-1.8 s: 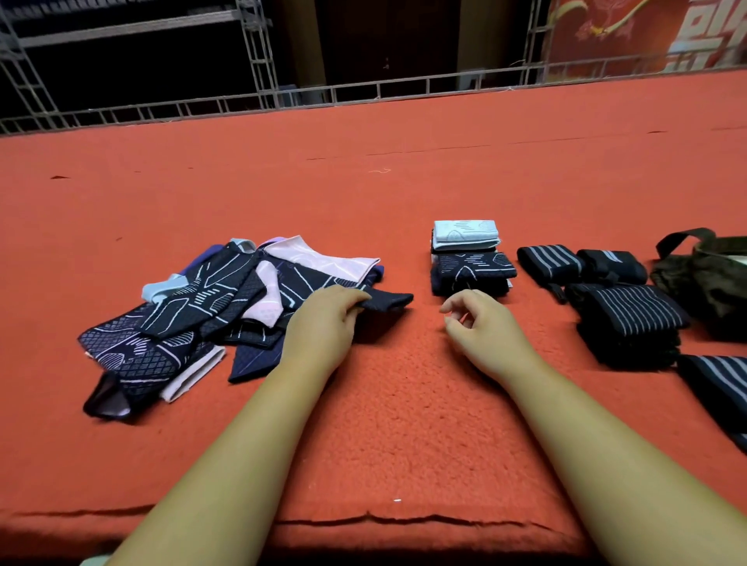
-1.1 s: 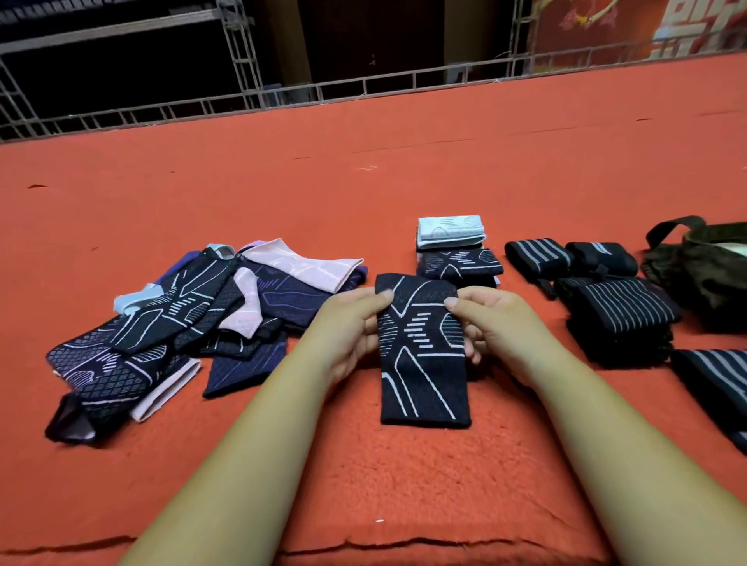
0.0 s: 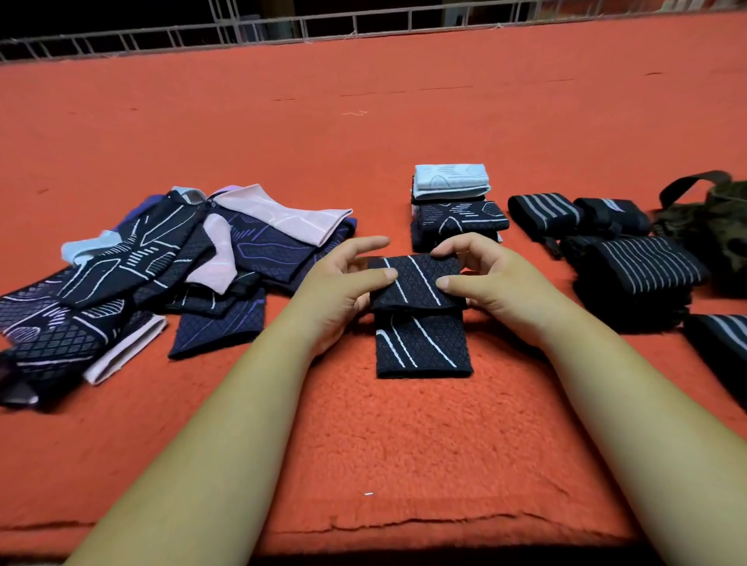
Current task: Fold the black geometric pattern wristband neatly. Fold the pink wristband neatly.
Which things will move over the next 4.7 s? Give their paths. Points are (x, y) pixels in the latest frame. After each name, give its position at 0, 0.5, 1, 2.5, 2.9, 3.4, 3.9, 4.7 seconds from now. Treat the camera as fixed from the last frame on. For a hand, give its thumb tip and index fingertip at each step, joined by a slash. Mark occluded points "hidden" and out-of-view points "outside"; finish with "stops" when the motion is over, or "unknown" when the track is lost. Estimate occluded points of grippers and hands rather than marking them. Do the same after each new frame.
black wristband with white geometric pattern: (419, 310) (410, 295) (416, 273) (460, 181) (459, 210) stops
left hand: (393, 277)/(391, 250) (393, 277)/(390, 256) (383, 289)/(394, 251) (439, 208)/(440, 180) (449, 227)/(443, 212) (431, 221)/(425, 198) (295, 254)/(308, 238) (296, 249)/(303, 234)
right hand: (439, 284)/(435, 260) (431, 282)/(428, 284) (447, 266)/(426, 246) (486, 181)/(481, 167) (487, 212)/(477, 203) (494, 211)/(492, 197) (367, 245)/(358, 243) (362, 258)/(353, 249)

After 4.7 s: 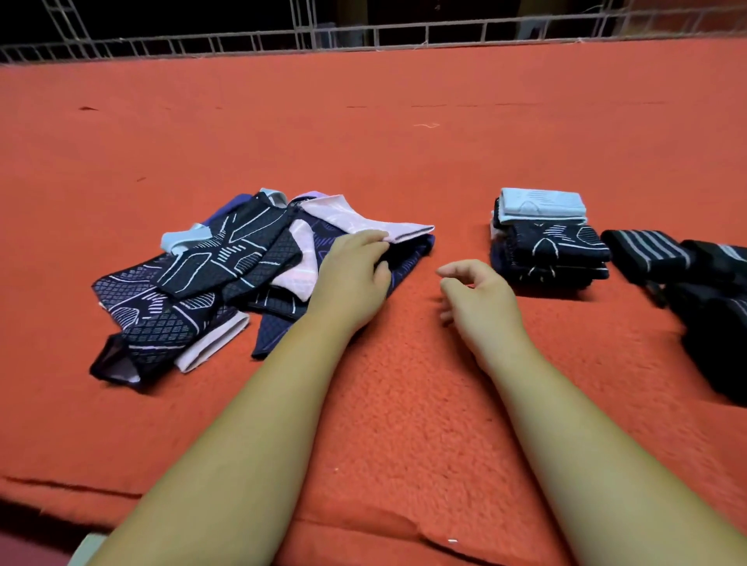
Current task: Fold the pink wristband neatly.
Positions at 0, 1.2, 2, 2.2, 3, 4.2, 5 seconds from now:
pink wristband: (364, 224) (428, 284) (427, 298) (429, 298) (430, 290) (434, 278) (436, 288)
left hand: (379, 266)/(385, 251) (397, 260)/(404, 249) (399, 242)/(408, 239) (407, 257)/(402, 243) (413, 274)/(413, 250) (414, 281)/(406, 261) (410, 281)/(396, 278)
right hand: (445, 283)/(437, 273) (453, 267)/(449, 258) (455, 257)/(444, 249) (451, 262)/(446, 246) (439, 275)/(447, 274) (455, 277)/(461, 251) (456, 288)/(446, 274)

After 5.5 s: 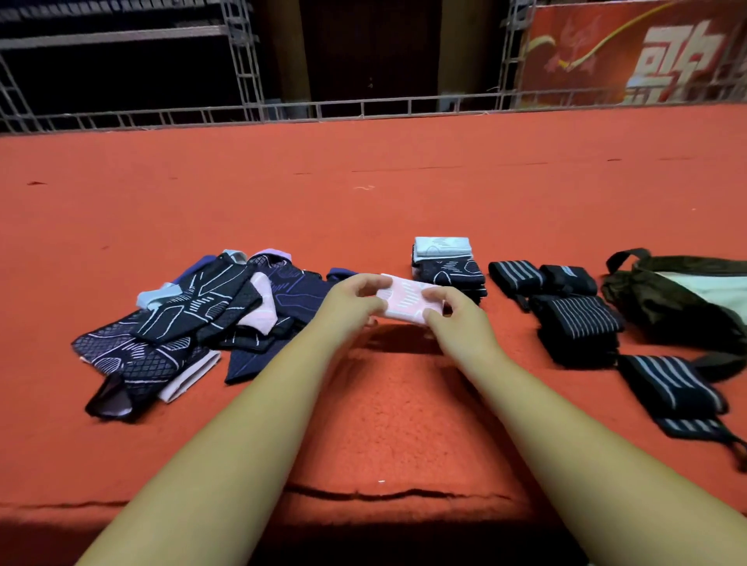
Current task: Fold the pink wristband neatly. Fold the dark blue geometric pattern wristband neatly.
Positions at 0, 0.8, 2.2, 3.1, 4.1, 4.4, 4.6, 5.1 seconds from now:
pink wristband: (409, 299) (469, 329) (454, 319) stops
dark blue geometric pattern wristband: (299, 292) (299, 292) (307, 292) (361, 296) (388, 333) (388, 347) (388, 345) (385, 341)
left hand: (382, 310)/(393, 286) (441, 335)/(436, 314) (291, 327)/(305, 314) (338, 227)/(350, 233) (354, 323)/(367, 301) (346, 317)/(365, 304) (366, 314)/(365, 301) (362, 305)/(365, 300)
right hand: (431, 315)/(424, 296) (484, 330)/(470, 316) (376, 334)/(369, 336) (390, 275)/(384, 277) (421, 316)/(403, 303) (420, 311)/(403, 303) (410, 319)/(404, 306) (402, 324)/(399, 324)

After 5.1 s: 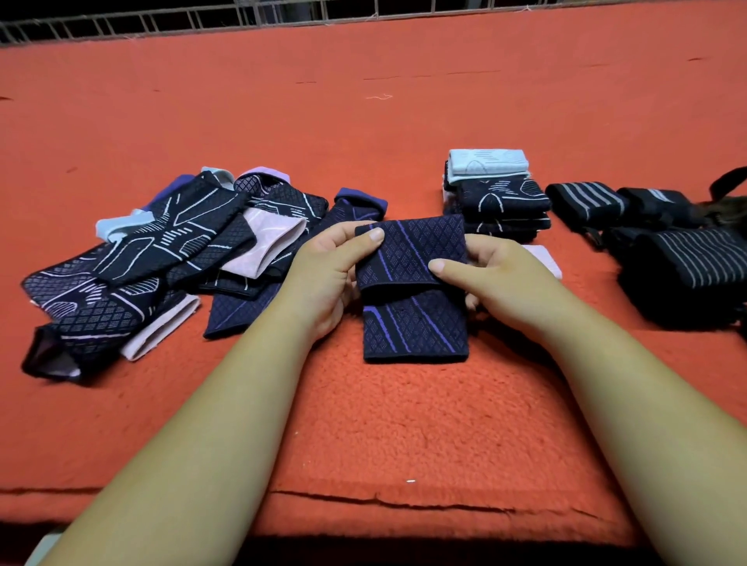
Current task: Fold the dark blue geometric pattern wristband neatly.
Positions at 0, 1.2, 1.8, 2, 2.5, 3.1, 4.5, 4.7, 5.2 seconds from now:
dark blue geometric pattern wristband: (413, 287) (426, 250) (445, 241) (489, 225) (509, 261) (515, 252) stops
dark blue geometric pattern wristband: hidden hidden hidden hidden hidden hidden (373, 288) (363, 310) (381, 317)
left hand: (381, 238)/(385, 231) (384, 241)/(399, 246) (410, 248)/(404, 245) (453, 237)/(450, 222) (494, 268)/(484, 254) (441, 265)/(446, 255) (325, 238)/(337, 233) (326, 242)/(332, 232) (338, 237)/(336, 245)
right hand: (435, 264)/(431, 264) (466, 230)/(446, 217) (488, 247)/(474, 230) (534, 228)/(515, 212) (551, 257)/(527, 248) (543, 236)/(530, 235) (384, 279)/(351, 274) (365, 242)/(368, 288) (388, 263)/(395, 277)

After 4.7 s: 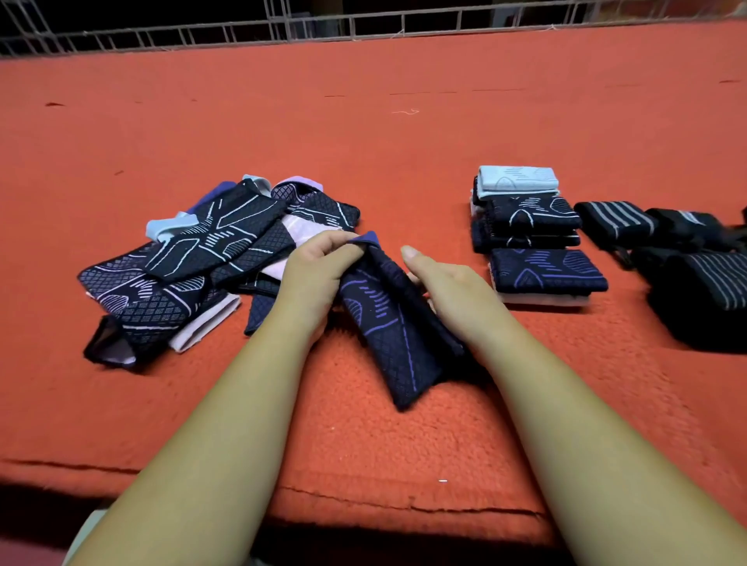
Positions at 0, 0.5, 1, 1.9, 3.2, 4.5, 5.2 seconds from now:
dark blue geometric pattern wristband: (394, 317) (411, 325) (410, 319) (414, 330) (416, 312) (404, 289) (404, 282)
left hand: (364, 251)/(369, 242) (375, 247)/(372, 254) (349, 223)/(366, 229) (389, 262)/(403, 265) (360, 252)/(363, 239) (364, 243)/(372, 227) (362, 265)/(377, 236)
right hand: (403, 253)/(401, 296) (422, 274)/(430, 288) (418, 263)/(405, 261) (407, 266)/(411, 284) (431, 256)/(420, 247) (421, 257)/(414, 271) (442, 259)/(426, 236)

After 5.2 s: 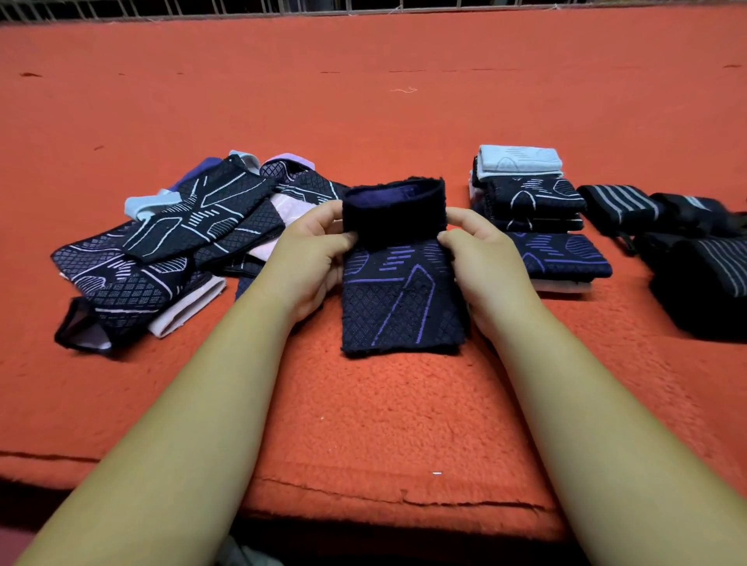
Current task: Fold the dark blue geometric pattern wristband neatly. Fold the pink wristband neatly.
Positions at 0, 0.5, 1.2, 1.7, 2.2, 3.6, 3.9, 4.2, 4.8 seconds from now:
dark blue geometric pattern wristband: (399, 266) (400, 287) (383, 267) (382, 236) (389, 246) (557, 217) (548, 248) (546, 251) (518, 245)
left hand: (355, 248)/(371, 217) (368, 236)/(377, 224) (369, 258)/(375, 233) (348, 254)/(363, 211) (365, 240)/(372, 224) (519, 218)/(510, 209) (510, 245)/(508, 241) (511, 249)/(509, 247) (385, 230)/(395, 216)
right hand: (440, 242)/(423, 218) (417, 236)/(414, 235) (398, 257)/(399, 252) (428, 240)/(412, 211) (414, 232)/(414, 211) (611, 220)/(597, 193) (591, 252)/(572, 235) (590, 255)/(574, 236) (545, 210)/(528, 191)

